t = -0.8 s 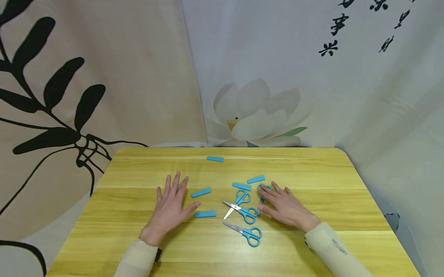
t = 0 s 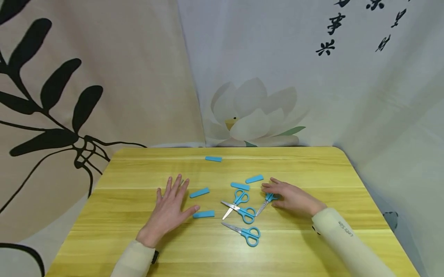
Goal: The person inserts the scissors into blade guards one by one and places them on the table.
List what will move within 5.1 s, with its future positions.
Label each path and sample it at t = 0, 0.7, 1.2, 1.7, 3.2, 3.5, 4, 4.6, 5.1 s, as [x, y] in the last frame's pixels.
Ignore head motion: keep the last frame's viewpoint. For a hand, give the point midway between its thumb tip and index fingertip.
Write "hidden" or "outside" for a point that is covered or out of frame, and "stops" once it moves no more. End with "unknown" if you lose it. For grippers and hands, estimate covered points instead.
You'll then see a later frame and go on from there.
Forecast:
blue-handled scissors: [267, 201] [269, 201] [275, 201] [277, 200] [266, 201] [261, 201] [255, 201] [250, 202] [246, 204]
blue blade guard: [204, 215] [204, 215] [204, 215] [204, 214] [202, 207] [203, 205] [205, 204] [208, 205] [210, 204]
left hand: [190, 193] [194, 201] [205, 208] [205, 214] [202, 208] [202, 206] [204, 205] [207, 205] [209, 205]
right hand: [263, 198] [266, 201] [272, 200] [274, 200] [261, 203] [257, 202] [251, 203] [245, 203] [241, 206]

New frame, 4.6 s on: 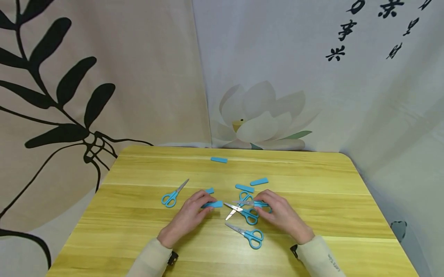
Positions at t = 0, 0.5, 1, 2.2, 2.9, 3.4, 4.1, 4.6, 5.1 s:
blue-handled scissors: [255, 204] [251, 205] [248, 206] [244, 204] [242, 204] stops
blue blade guard: [213, 205] [215, 204] [217, 204] [218, 204] [219, 203] [220, 203] stops
left hand: [211, 205] [213, 205] [215, 205] [217, 204] [218, 203] stops
right hand: [250, 205] [246, 207] [244, 208] [241, 206] [237, 206] [236, 206] [234, 206] stops

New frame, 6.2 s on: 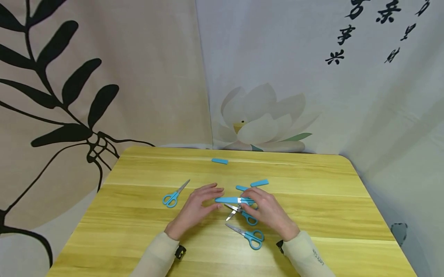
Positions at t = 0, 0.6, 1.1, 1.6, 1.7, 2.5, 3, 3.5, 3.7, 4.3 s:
blue-handled scissors: [242, 201] [239, 200] [238, 199] [238, 199] [237, 199] [235, 199] [242, 198] [273, 189] [283, 186] [294, 186]
blue blade guard: [226, 200] [225, 199] [226, 198] [226, 199] [225, 199] [224, 198] [229, 198] [261, 186] [271, 183] [284, 185]
left hand: [219, 199] [217, 199] [218, 198] [219, 198] [218, 198] [220, 199] [221, 196] [200, 189] [195, 188] [189, 187]
right hand: [237, 203] [234, 202] [234, 201] [233, 201] [232, 201] [230, 200] [238, 199] [268, 189] [278, 187] [289, 186]

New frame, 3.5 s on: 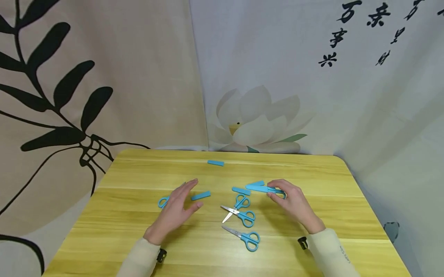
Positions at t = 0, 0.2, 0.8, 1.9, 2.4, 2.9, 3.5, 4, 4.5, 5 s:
blue-handled scissors: [268, 190] [279, 187] [290, 186] [288, 190] stops
blue blade guard: [257, 188] [267, 184] [279, 186] [277, 190] stops
blue-handled scissors: [239, 215] [239, 215] [239, 215] [239, 215] [239, 215] [239, 215] [239, 215] [240, 215] [246, 215] [252, 209]
left hand: [196, 192] [190, 191] [184, 190] [168, 191] [180, 193] [192, 193] [198, 195] [200, 195] [202, 194] [199, 198]
right hand: [264, 191] [274, 188] [285, 187] [283, 187] [265, 194] [240, 210] [233, 216] [235, 215] [241, 216] [247, 211]

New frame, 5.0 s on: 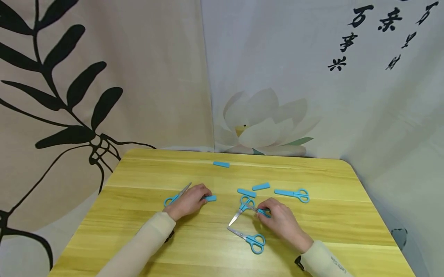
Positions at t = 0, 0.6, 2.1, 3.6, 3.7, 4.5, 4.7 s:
blue-handled scissors: [258, 211] [257, 207] [252, 204] [246, 204] [246, 204] [243, 205] [241, 204]
blue blade guard: [207, 199] [210, 198] [217, 198] [221, 201] [221, 201] [225, 201] [225, 201]
left hand: [205, 199] [207, 199] [214, 199] [217, 202] [218, 202] [222, 203] [222, 202]
right hand: [253, 213] [253, 210] [247, 206] [242, 206] [242, 205] [238, 205] [237, 204]

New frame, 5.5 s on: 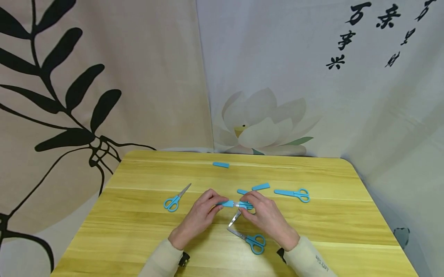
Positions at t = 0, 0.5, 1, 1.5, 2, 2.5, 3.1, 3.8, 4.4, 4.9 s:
blue-handled scissors: [241, 205] [240, 206] [241, 206] [238, 207] [237, 207] [236, 206] [237, 206] [236, 207] [240, 210] [262, 207]
blue blade guard: [224, 203] [225, 204] [225, 205] [224, 207] [223, 207] [223, 206] [224, 206] [225, 206] [228, 211] [250, 207]
left hand: [222, 204] [223, 204] [221, 205] [220, 207] [220, 207] [219, 206] [222, 205] [223, 206] [228, 208] [214, 197]
right hand: [236, 206] [236, 206] [236, 208] [234, 209] [232, 209] [231, 208] [233, 206] [231, 207] [236, 210] [258, 208]

